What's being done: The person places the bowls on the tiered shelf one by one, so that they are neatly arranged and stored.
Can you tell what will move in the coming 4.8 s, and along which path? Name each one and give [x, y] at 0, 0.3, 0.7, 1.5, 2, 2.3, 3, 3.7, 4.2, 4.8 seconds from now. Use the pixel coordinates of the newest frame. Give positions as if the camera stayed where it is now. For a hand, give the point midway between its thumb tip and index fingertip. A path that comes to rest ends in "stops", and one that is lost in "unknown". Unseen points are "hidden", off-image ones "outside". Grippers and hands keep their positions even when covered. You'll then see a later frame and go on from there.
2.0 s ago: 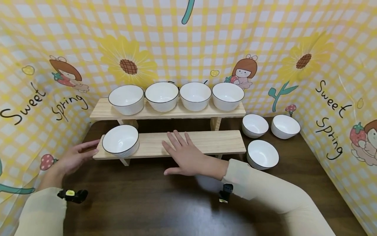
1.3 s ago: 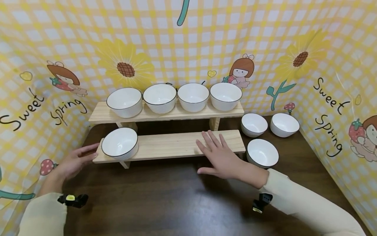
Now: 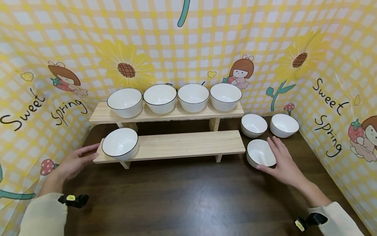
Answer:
white bowl with black rim: [262, 154] [262, 154] [262, 154] [261, 154] [261, 155] [264, 154] [265, 150] [244, 147] [222, 144] [200, 142]
right hand: [254, 151] [258, 152] [257, 153] [255, 152] [255, 152] [257, 152] [259, 148] [236, 145] [216, 142] [195, 140]

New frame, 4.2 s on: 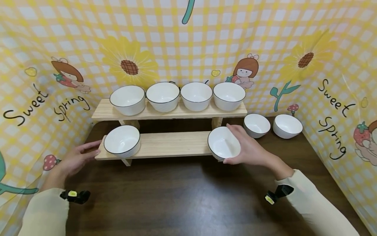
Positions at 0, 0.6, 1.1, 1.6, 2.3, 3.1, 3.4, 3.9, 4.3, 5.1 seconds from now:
white bowl with black rim: [224, 144] [203, 142] [187, 142] [176, 142] [164, 141] [158, 140] stops
right hand: [218, 141] [197, 139] [182, 138] [171, 139] [160, 138] [154, 136] [154, 135] [152, 135] [151, 134] [167, 134]

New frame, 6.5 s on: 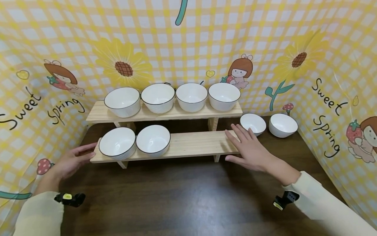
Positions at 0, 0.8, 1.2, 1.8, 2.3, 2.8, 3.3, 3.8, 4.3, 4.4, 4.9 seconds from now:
right hand: [218, 144] [248, 142] [260, 137] [277, 129] [279, 124] [278, 119] [274, 119] [273, 121] [274, 123] stops

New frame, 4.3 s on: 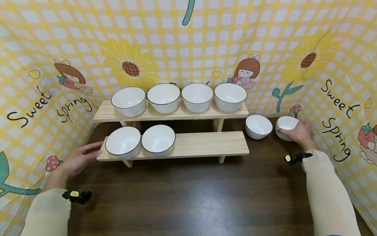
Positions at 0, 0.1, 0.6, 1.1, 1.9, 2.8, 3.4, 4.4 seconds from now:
white bowl with black rim: [289, 128] [289, 128] [291, 130] [294, 131] [290, 130] [277, 134] [264, 136] [244, 139]
right hand: [281, 125] [281, 125] [283, 127] [286, 128] [283, 127] [269, 133] [256, 135] [236, 137]

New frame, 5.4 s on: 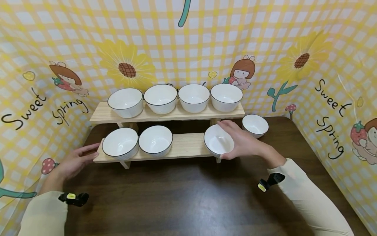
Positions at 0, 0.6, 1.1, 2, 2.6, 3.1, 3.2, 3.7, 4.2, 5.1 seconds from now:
white bowl with black rim: [220, 141] [208, 142] [199, 141] [191, 139] stops
right hand: [212, 138] [201, 139] [192, 138] [184, 137] [182, 136] [181, 136] [181, 135] [185, 137] [197, 145] [224, 150]

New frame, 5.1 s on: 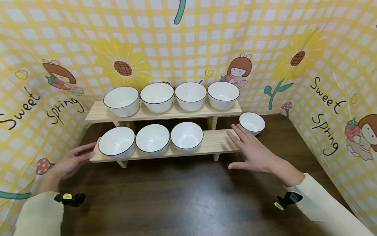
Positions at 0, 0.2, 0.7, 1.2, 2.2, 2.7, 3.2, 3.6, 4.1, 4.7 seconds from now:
right hand: [221, 148] [227, 147] [239, 143] [249, 137] unknown

